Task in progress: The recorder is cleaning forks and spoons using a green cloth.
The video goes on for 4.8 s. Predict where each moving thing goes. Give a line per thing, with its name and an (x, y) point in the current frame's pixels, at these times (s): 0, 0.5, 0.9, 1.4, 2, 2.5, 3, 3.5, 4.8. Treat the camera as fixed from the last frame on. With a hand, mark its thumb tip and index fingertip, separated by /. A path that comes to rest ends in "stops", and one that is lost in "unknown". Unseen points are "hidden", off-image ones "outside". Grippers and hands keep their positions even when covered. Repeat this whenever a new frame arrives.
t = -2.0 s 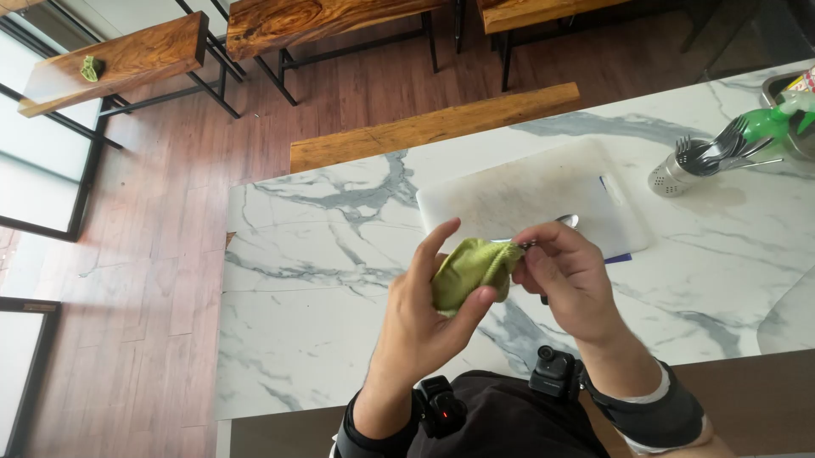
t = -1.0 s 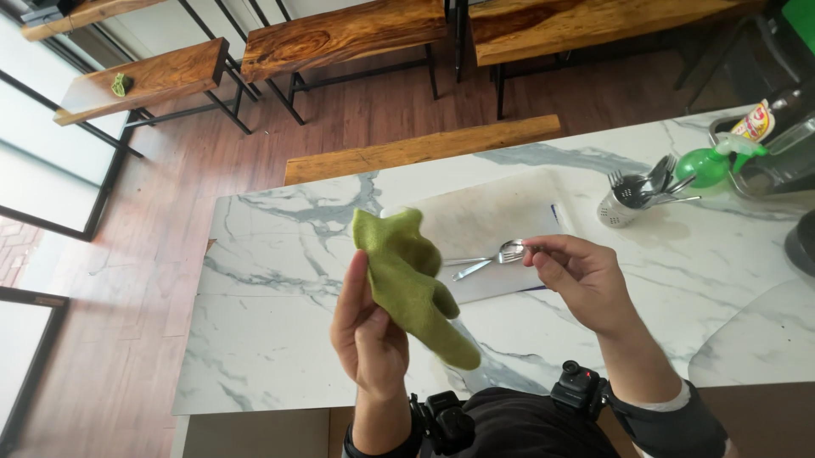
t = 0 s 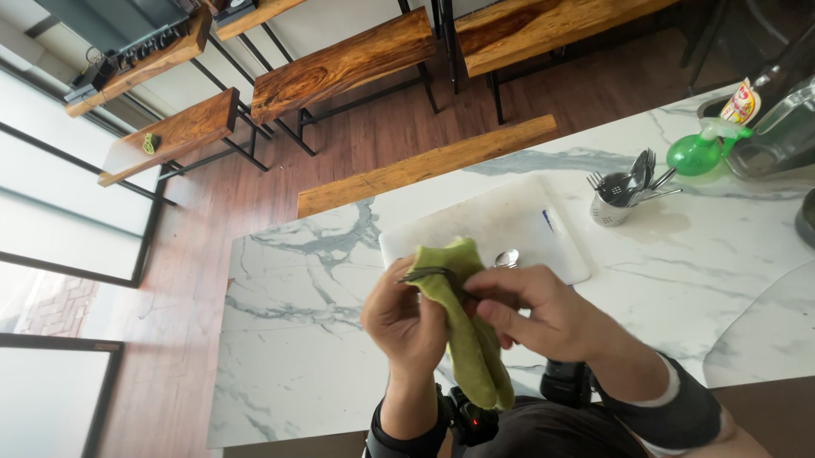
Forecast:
green cleaning cloth: (463, 312) (402, 289) (338, 313) (313, 326) (326, 324) (343, 347) (436, 317) (498, 321) (355, 372)
metal fork: (463, 291) (421, 300) (375, 312) (349, 324) (352, 323) (354, 324) (452, 305) (510, 288) (369, 354)
left hand: (429, 278)/(426, 257) (395, 288)/(385, 277) (333, 302)/(323, 288) (313, 322)/(306, 303) (306, 309)/(336, 279) (338, 335)/(360, 308) (461, 321)/(449, 277) (499, 299)/(508, 273) (372, 367)/(362, 359)
right hand: (486, 311)/(465, 295) (439, 322)/(423, 299) (394, 333)/(376, 310) (375, 330)/(362, 318) (384, 327)/(378, 329) (407, 339)/(391, 332) (480, 331)/(473, 285) (534, 278)/(528, 262) (379, 352)/(382, 341)

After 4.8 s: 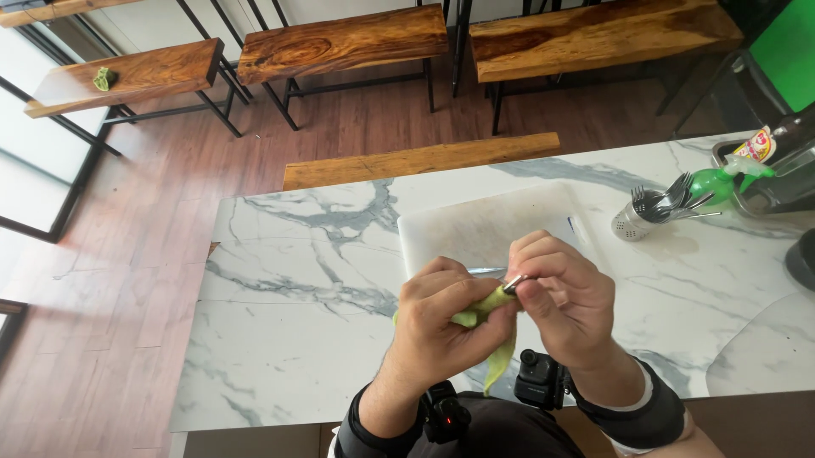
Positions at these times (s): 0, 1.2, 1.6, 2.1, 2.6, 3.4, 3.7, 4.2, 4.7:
green cleaning cloth: (486, 309) (359, 316) (382, 306) (321, 331) (399, 318) (548, 301) (505, 279) (447, 282) (403, 272)
metal fork: (504, 291) (379, 302) (392, 293) (434, 298) (514, 281) (629, 227) (573, 234) (487, 255) (448, 260)
left hand: (504, 305)/(502, 294) (380, 315)/(372, 297) (377, 312)/(385, 284) (411, 311)/(431, 288) (483, 291)/(510, 267) (543, 269)/(562, 236) (492, 252)/(492, 228) (442, 252)/(413, 214) (412, 247)/(392, 228)
right hand: (522, 288)/(516, 280) (395, 290)/(402, 280) (412, 276)/(417, 267) (457, 285)/(458, 274) (551, 257)/(548, 249) (733, 184)/(700, 191) (677, 208)/(650, 219) (583, 258)/(576, 272) (518, 283)/(516, 289)

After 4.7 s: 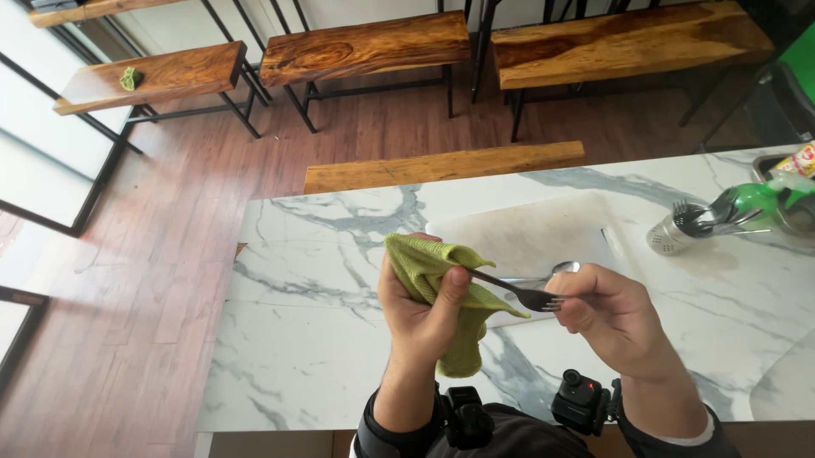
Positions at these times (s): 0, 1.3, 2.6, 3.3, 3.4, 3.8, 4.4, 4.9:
green cleaning cloth: (452, 295) (482, 307) (545, 308) (494, 313) (484, 315) (442, 289) (402, 282) (387, 268)
metal fork: (497, 282) (495, 278) (567, 256) (512, 274) (502, 275) (502, 281) (454, 291) (444, 292)
left hand: (462, 271)/(439, 250) (465, 269)/(453, 256) (514, 243)/(504, 234) (465, 253)/(461, 245) (456, 253)/(450, 246) (466, 264)/(447, 255) (443, 256)/(409, 252) (413, 243)/(399, 244)
right hand: (569, 307)/(565, 312) (539, 279)/(524, 271) (628, 273)/(622, 247) (535, 286)/(555, 275) (526, 283)/(541, 270) (545, 288)/(528, 286) (468, 314)/(459, 274) (474, 322)/(469, 317)

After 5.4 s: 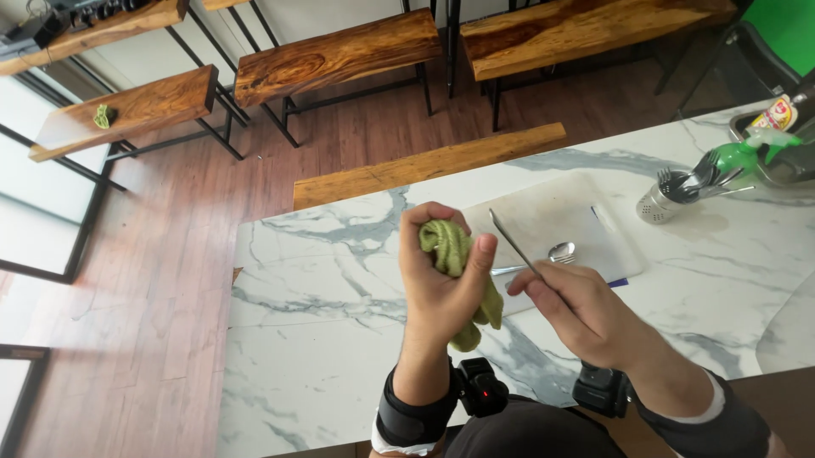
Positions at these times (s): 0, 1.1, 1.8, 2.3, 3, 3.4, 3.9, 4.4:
green cleaning cloth: (456, 265) (671, 224) (712, 242) (724, 203) (720, 192) (719, 230) (740, 250) (790, 242)
metal fork: (522, 256) (671, 188) (669, 210) (735, 194) (675, 195) (654, 216) (671, 219) (731, 208)
left hand: (490, 236)/(452, 216) (682, 210)/(657, 185) (695, 219)/(692, 201) (711, 194)/(733, 169) (711, 218)/(754, 203) (689, 220)/(691, 198) (711, 235)/(714, 209) (763, 217)/(759, 198)
right hand: (533, 288)/(516, 290) (667, 220)/(691, 182) (671, 245)/(680, 215) (731, 223)/(741, 171) (715, 280)/(682, 279) (707, 259)/(693, 281) (691, 270)/(654, 255) (753, 236)/(720, 213)

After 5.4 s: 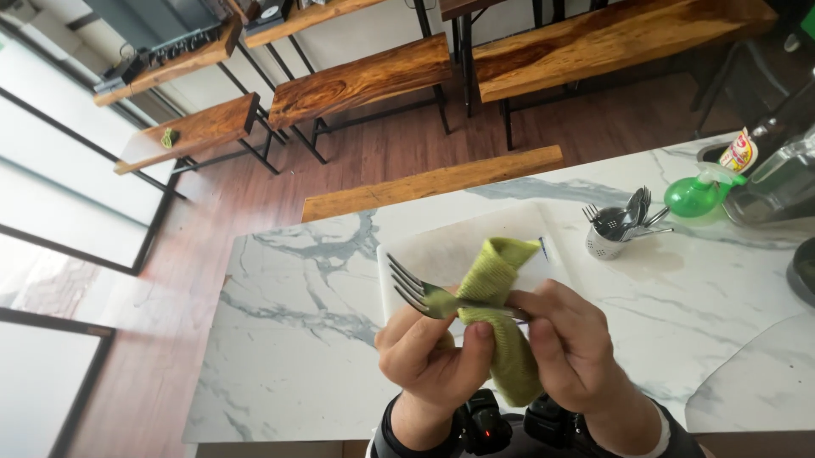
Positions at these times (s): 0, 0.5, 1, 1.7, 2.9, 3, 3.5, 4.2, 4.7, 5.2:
green cleaning cloth: (497, 312) (491, 319) (486, 300) (446, 291) (429, 291) (428, 290) (478, 297) (472, 299) (445, 305) (444, 299)
metal fork: (469, 305) (482, 308) (484, 294) (469, 301) (466, 301) (472, 296) (515, 302) (505, 310) (487, 314) (488, 316)
left hand: (481, 311)/(463, 291) (451, 298)/(444, 302) (451, 283)/(451, 275) (413, 279)/(402, 269) (387, 275)/(381, 259) (394, 272)/(387, 264) (464, 285)/(448, 264) (456, 294)/(440, 274) (422, 290)/(403, 278) (411, 280)/(396, 280)
right hand: (534, 320)/(508, 296) (514, 334)/(510, 324) (518, 324)/(517, 309) (510, 329)/(508, 317) (505, 334)/(502, 321) (512, 325)/(510, 315) (535, 318)/(537, 309) (529, 330)/(525, 314) (514, 336)/(512, 322) (512, 337)/(508, 322)

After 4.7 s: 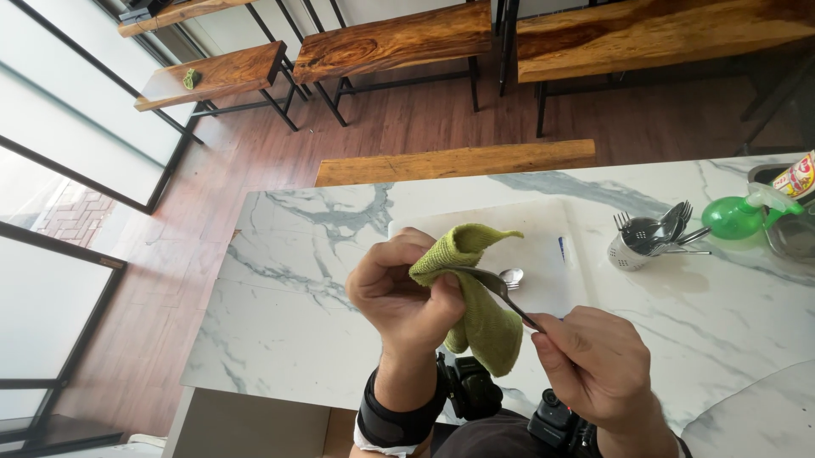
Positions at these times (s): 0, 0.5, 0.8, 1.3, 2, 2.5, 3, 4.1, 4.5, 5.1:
green cleaning cloth: (471, 290) (470, 284) (474, 279) (501, 280) (498, 273) (486, 282) (472, 284) (480, 254) (523, 277) (491, 292)
metal fork: (512, 304) (513, 306) (516, 304) (524, 297) (519, 295) (509, 298) (501, 296) (575, 274) (548, 291) (519, 298)
left hand: (448, 272)/(431, 257) (438, 259)/(423, 258) (443, 257)/(428, 254) (497, 271)/(486, 246) (491, 271)/(487, 240) (469, 268)/(464, 255) (444, 264)/(441, 250) (455, 245)/(455, 229) (510, 281)/(510, 255) (477, 285)/(481, 267)
right hand: (538, 330)/(538, 315) (535, 331)/(534, 315) (539, 330)/(538, 314) (544, 326)/(547, 314) (542, 324)/(540, 304) (533, 323)/(532, 300) (530, 327)/(528, 303) (588, 302)/(589, 280) (569, 310)/(567, 292) (546, 315)/(546, 297)

